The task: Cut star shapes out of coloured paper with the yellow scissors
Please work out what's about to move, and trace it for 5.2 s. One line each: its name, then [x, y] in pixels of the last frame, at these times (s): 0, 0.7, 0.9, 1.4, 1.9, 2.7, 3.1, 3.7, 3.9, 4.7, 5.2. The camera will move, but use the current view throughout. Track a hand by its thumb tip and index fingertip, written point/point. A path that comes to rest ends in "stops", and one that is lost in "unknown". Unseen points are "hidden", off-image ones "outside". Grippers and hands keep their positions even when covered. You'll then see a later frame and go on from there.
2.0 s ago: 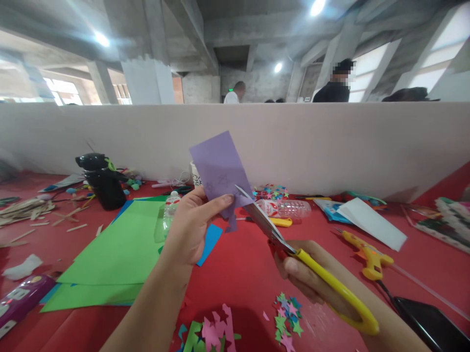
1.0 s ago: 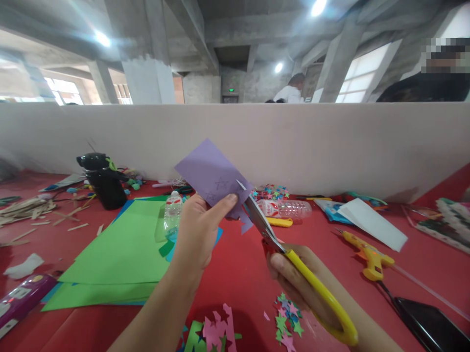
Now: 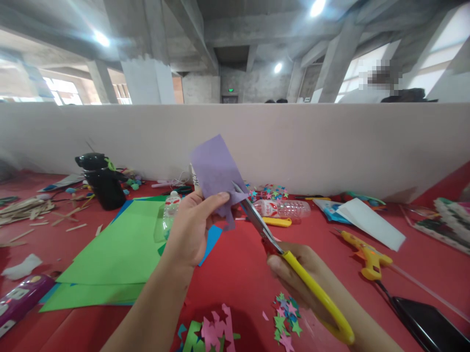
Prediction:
yellow-handled scissors: [282, 254] [273, 256] [274, 254] [274, 256] [273, 255] [270, 258] [270, 259] [269, 260] [269, 259] [273, 259] [278, 261]
purple paper sheet: [219, 174] [226, 158] [218, 164] [225, 168] [227, 169] [242, 166] [249, 178] [245, 180] [245, 179] [245, 176] [239, 177]
left hand: [233, 195]/[234, 195] [222, 189]/[217, 182] [223, 191]/[221, 188] [226, 196]/[221, 194] [226, 198]/[223, 195] [224, 196]/[217, 194] [219, 193]/[213, 193] [217, 195]/[211, 196] [217, 193]/[211, 195] [219, 193]/[213, 195] [213, 191]/[206, 188]
right hand: [259, 254]/[288, 272] [251, 257]/[275, 277] [255, 256]/[279, 278] [258, 256]/[268, 282] [258, 254]/[267, 284] [250, 259]/[270, 279] [249, 259]/[271, 279] [247, 261]/[269, 279] [249, 262]/[270, 280] [250, 260]/[277, 279] [260, 261]/[284, 281]

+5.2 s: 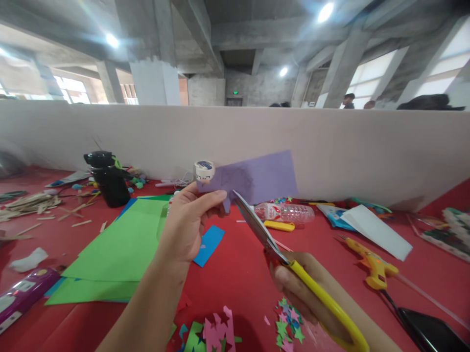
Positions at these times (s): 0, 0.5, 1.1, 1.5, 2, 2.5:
yellow-handled scissors: [289, 264] [288, 261] [280, 262] [280, 262] [278, 263] [277, 258]
purple paper sheet: [253, 180] [253, 167] [244, 164] [243, 165] [249, 169] [256, 174]
left hand: [227, 192]/[220, 189] [233, 194]/[230, 194] [234, 193]/[231, 190] [235, 193]/[232, 190] [226, 192]/[223, 194] [229, 190]/[230, 178]
right hand: [273, 263]/[295, 285] [274, 261]/[295, 285] [258, 261]/[278, 287] [257, 262]/[277, 285] [259, 263]/[279, 284] [258, 256]/[279, 282]

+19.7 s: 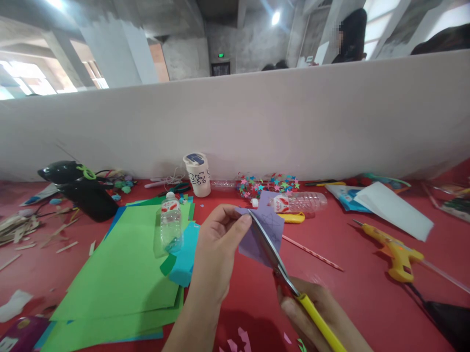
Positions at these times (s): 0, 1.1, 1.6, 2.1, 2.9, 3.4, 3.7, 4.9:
yellow-handled scissors: [298, 295] [302, 263] [317, 259] [330, 256] [315, 294] [309, 292] [307, 292] [312, 297]
purple paper sheet: [262, 233] [243, 276] stops
small purple paper cutout: hidden [239, 244] [293, 281] [280, 243] [242, 218] [241, 216] [244, 217] [246, 227]
left hand: [251, 215]/[245, 217] [240, 247]/[238, 247] [291, 286]/[289, 287] [279, 250]/[274, 255] [236, 224]/[236, 230] [237, 220]/[235, 227] [238, 222]/[237, 228] [242, 232]/[240, 238]
right hand: [277, 291]/[291, 318] [288, 259]/[289, 294] [287, 268]/[300, 286] [315, 260]/[322, 288] [311, 317]/[322, 323] [314, 323]/[311, 323] [308, 317]/[308, 319] [298, 303]/[315, 321]

